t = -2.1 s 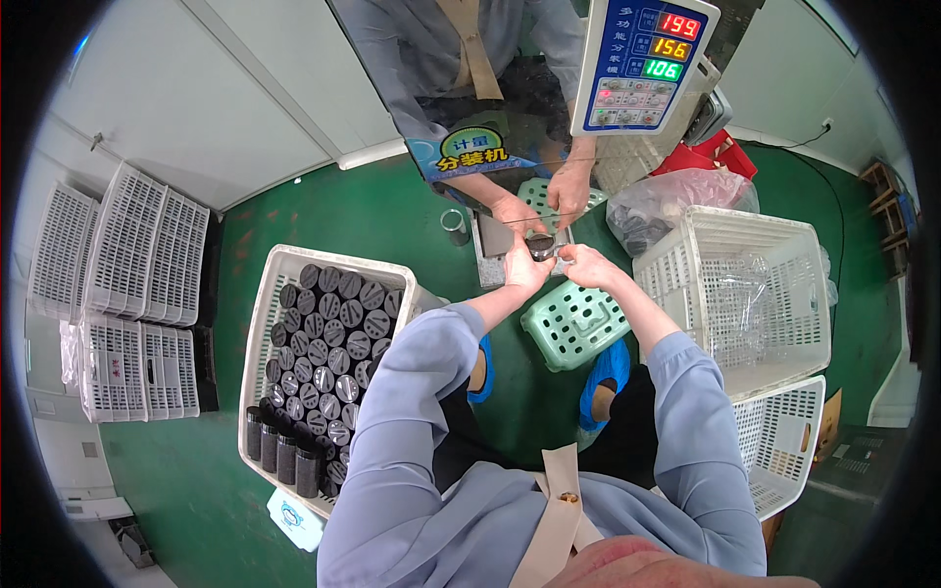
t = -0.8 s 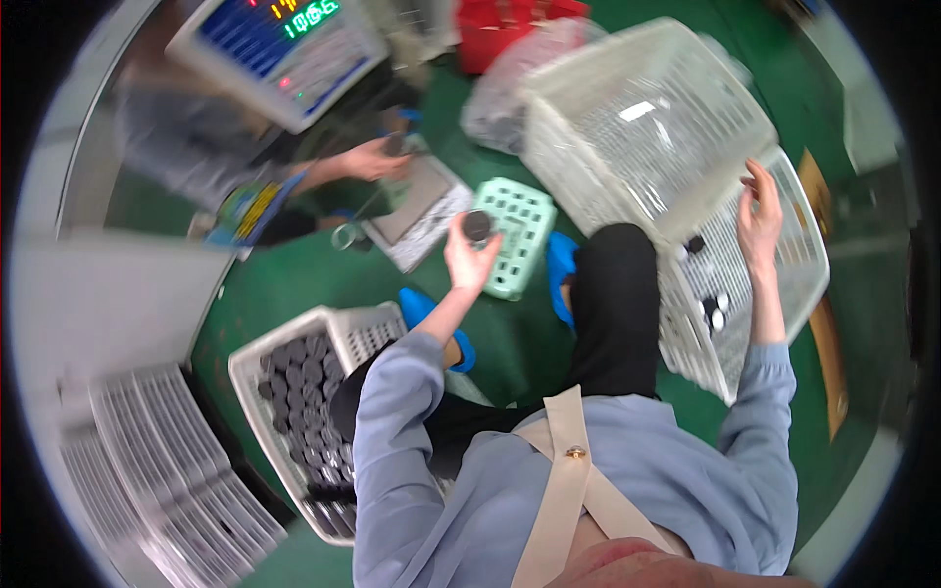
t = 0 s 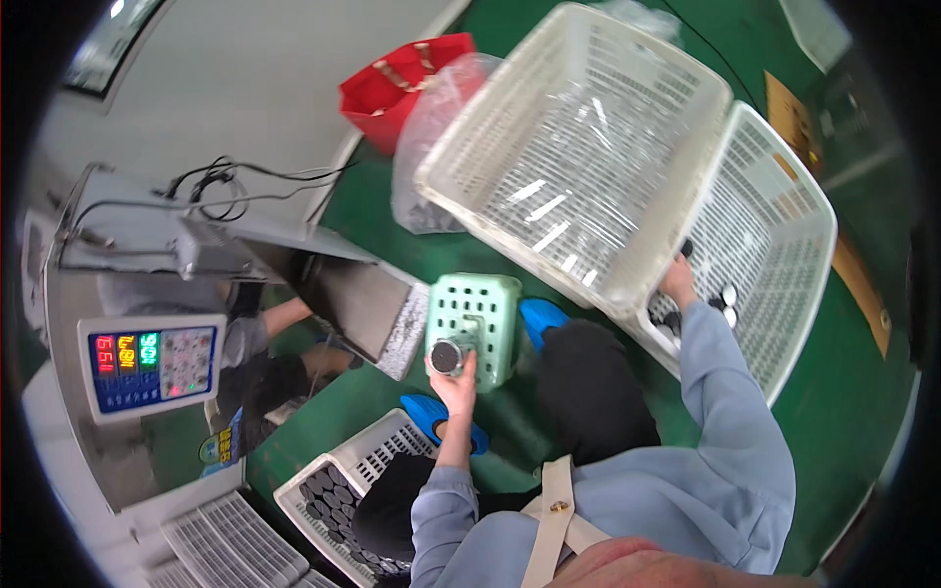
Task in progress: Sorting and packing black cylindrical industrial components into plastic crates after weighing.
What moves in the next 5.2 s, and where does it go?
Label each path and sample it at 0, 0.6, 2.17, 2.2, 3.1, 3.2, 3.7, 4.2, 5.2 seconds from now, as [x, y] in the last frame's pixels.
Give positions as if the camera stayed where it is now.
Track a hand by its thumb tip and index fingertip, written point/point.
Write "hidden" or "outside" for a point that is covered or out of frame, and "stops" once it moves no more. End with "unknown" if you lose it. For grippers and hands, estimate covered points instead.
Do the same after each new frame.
clear jar of dark granules: [448, 357] [451, 364] [499, 418] [498, 419] [491, 430] [486, 427] [492, 432] [493, 431] [495, 406]
black screw lid: hidden hidden [480, 446] [478, 447] [467, 452] [465, 466] [474, 480] [482, 458] [479, 418]
left hand: [473, 352]/[445, 344] [473, 356]/[451, 353] [516, 426]/[474, 401] [516, 427]/[474, 402] [513, 422]/[468, 408] [516, 425]/[472, 401] [527, 432]/[493, 403] [531, 440]/[500, 408] [528, 405]/[484, 381]
right hand: [662, 273]/[663, 250] [660, 297]/[669, 286] [502, 452]/[448, 435] [501, 453]/[448, 436] [462, 453]/[444, 440] [463, 475]/[435, 453] [458, 490]/[452, 478] [466, 472]/[462, 458] [459, 421]/[465, 411]

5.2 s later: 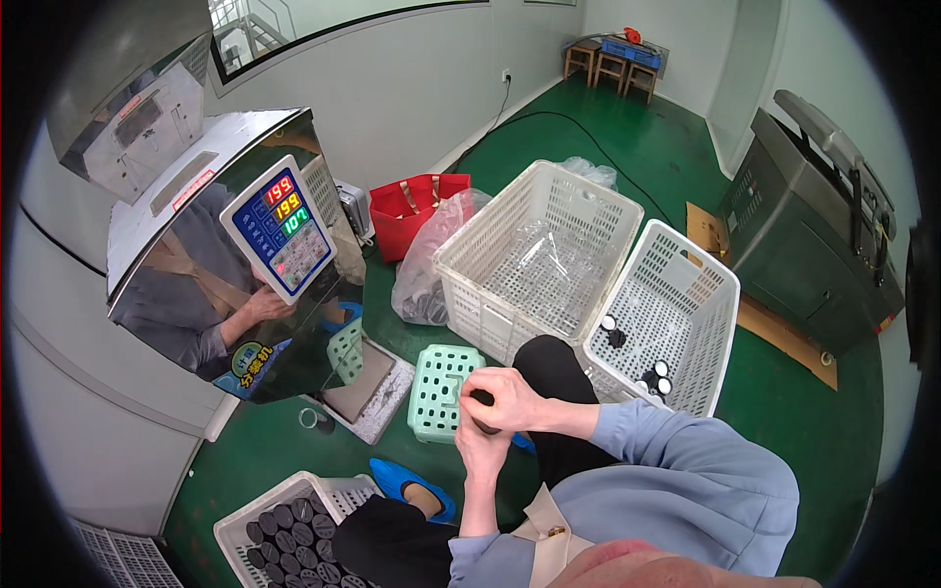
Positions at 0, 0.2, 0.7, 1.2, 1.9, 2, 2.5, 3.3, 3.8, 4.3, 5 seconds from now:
clear jar of dark granules: [485, 419] [488, 430] [496, 435] [500, 438] [503, 413] [495, 415] [507, 414] [547, 449] outside outside outside
black screw lid: [482, 400] [485, 416] [491, 419] [488, 420] [494, 398] [487, 401] [496, 399] [531, 426] [316, 581] outside outside
left hand: [512, 418]/[478, 395] [516, 435]/[486, 402] [523, 445]/[508, 414] [531, 447]/[517, 418] [530, 412]/[498, 396] [520, 411]/[485, 398] [531, 420]/[502, 397] [569, 441]/[543, 418] [361, 571]/[312, 587] outside [342, 414]/[326, 416]
right hand: [467, 401]/[471, 396] [472, 433]/[459, 416] [482, 439]/[471, 429] [475, 435]/[465, 425] [481, 401]/[481, 396] [473, 402]/[475, 393] [478, 405]/[478, 399] [501, 422]/[513, 425] [434, 339]/[420, 343] [447, 376]/[438, 377] [466, 338]/[478, 353]

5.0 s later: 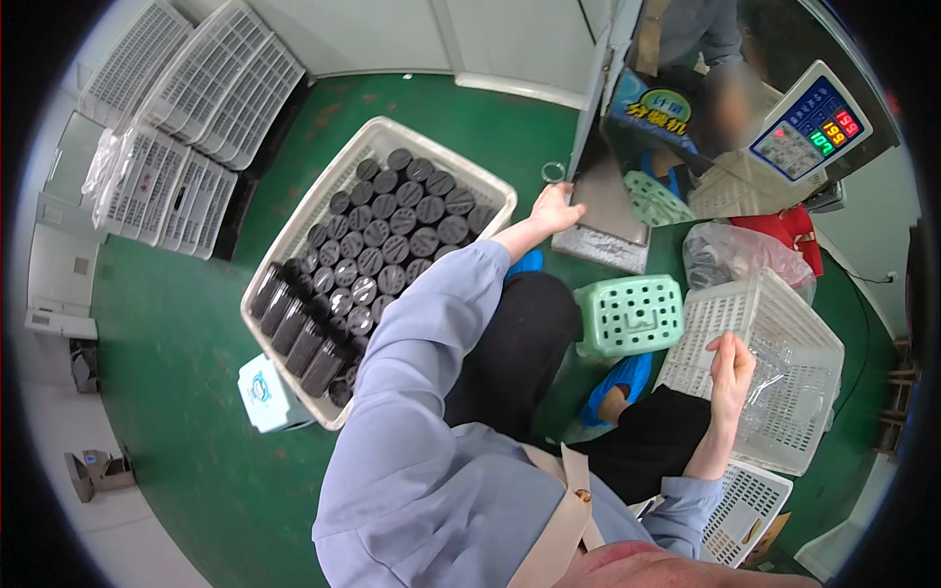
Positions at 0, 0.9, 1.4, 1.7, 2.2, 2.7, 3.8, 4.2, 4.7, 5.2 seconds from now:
clear jar with a few granules: [553, 176] [546, 186] [647, 286] [694, 334] [660, 343] [641, 317] [567, 244] [546, 215] [515, 210] [507, 216]
left hand: [584, 207]/[569, 189] [553, 208]/[547, 199] [608, 311]/[623, 291] [636, 366]/[676, 349] [655, 362]/[678, 303] [643, 341]/[646, 290] [583, 255]/[555, 229] [562, 224]/[536, 204] [531, 215]/[503, 201] [521, 236]/[502, 234]
right hand: [723, 334]/[709, 350] [695, 339]/[700, 334] [669, 352]/[701, 310] [666, 348]/[702, 313] [647, 350]/[677, 313] [642, 362]/[658, 328] [766, 411]/[782, 400] [709, 515]/[721, 518] [645, 505]/[652, 508] [653, 476]/[661, 480]

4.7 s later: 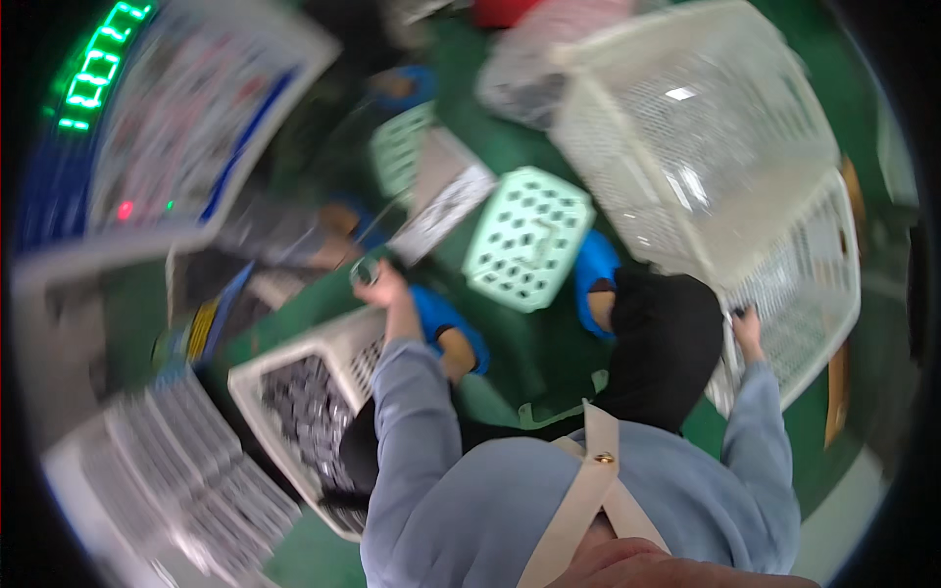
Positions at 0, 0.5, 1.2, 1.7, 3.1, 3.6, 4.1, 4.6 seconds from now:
clear jar of dark granules: hidden hidden hidden hidden [450, 239] [438, 202] stops
left hand: [382, 258]/[357, 276] [399, 277]/[389, 290] [453, 293]/[437, 287] [567, 317]/[564, 308] [484, 245]/[433, 238] [464, 209]/[416, 204] unknown
right hand: [733, 314]/[742, 308] [713, 290]/[724, 282] [785, 233]/[804, 223] [618, 185]/[613, 180] [499, 66]/outside outside [522, 116]/[516, 48] [494, 160]/[489, 104]

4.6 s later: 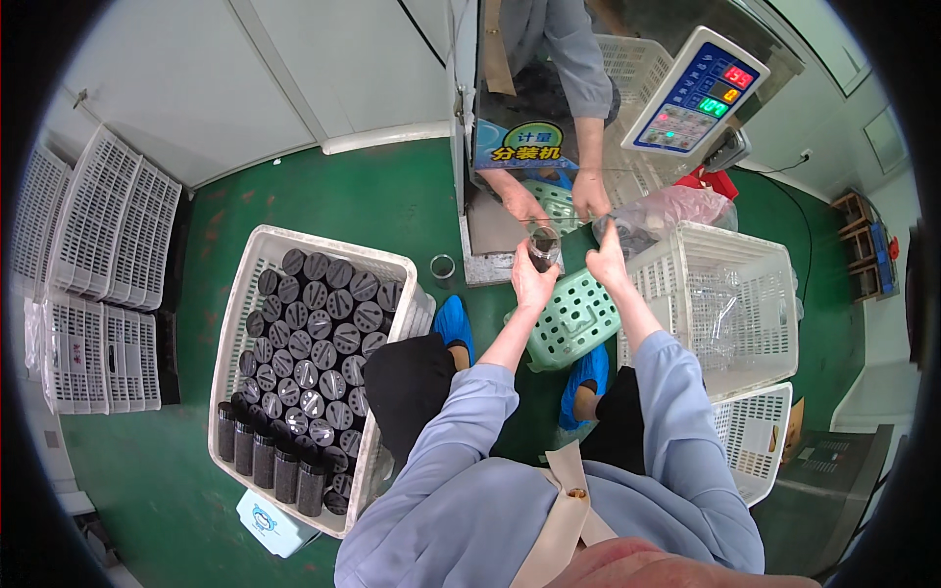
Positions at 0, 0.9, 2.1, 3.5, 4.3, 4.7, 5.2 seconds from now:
clear jar of dark granules: [544, 248] [545, 250] [540, 250] [559, 306] [543, 312] [550, 340] [572, 357]
black screw lid: hidden hidden hidden hidden hidden [644, 417] [730, 400]
left hand: [556, 263]/[529, 237] [557, 262]/[531, 235] [552, 259]/[529, 235] [568, 319]/[560, 288] [556, 326]/[550, 303] [563, 355]/[553, 324] [586, 373]/[579, 339]
right hand: [593, 248]/[612, 214] [570, 264]/[565, 228] [614, 275]/[602, 259] [687, 453]/[689, 444] [637, 422]/[645, 409] [638, 430]/[652, 419] [718, 414]/[749, 388]

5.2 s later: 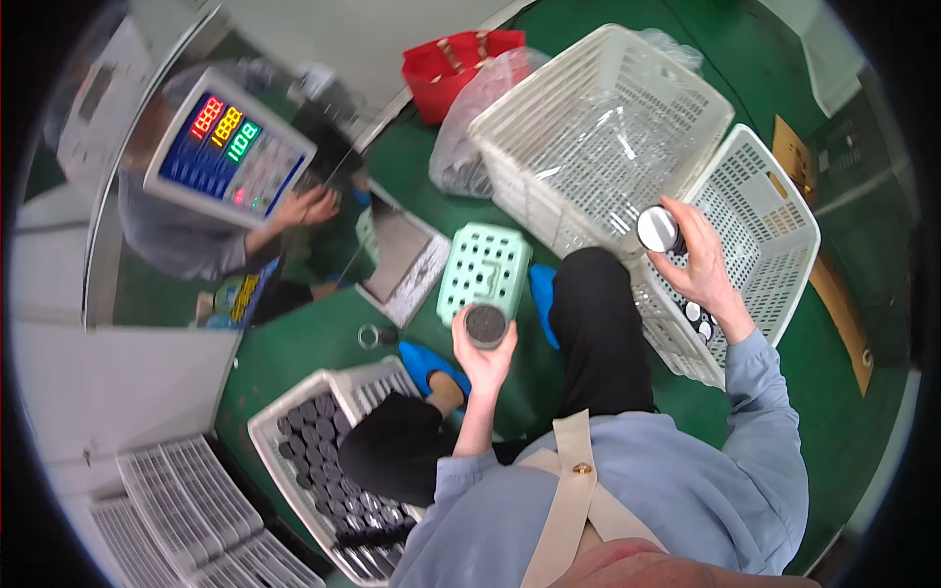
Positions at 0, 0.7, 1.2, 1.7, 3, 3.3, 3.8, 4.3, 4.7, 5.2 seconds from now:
clear jar of dark granules: [485, 325] [506, 318] [510, 316] [517, 317] [527, 326] [513, 324] [532, 321] [529, 323] [536, 337] [528, 324]
black screw lid: [659, 229] [494, 322] [497, 325] [503, 322] [502, 339] [489, 335] [500, 342] [505, 325] [512, 347] [511, 317]
left hand: [512, 325]/[477, 306] [526, 327]/[488, 299] [529, 325]/[488, 296] [535, 324]/[497, 297] [545, 333]/[510, 301] [526, 331]/[493, 302] [548, 352]/[534, 312] [551, 348]/[524, 299] [554, 372]/[552, 334] [554, 347]/[526, 303]
right hand: [661, 252]/[666, 201] [515, 345]/[466, 281] [523, 341]/[472, 311] [530, 337]/[481, 315] [493, 338]/[467, 325] [476, 338]/[452, 320] [492, 348]/[477, 341] [488, 330]/[481, 322] [500, 358]/[487, 349] [489, 330]/[487, 322]

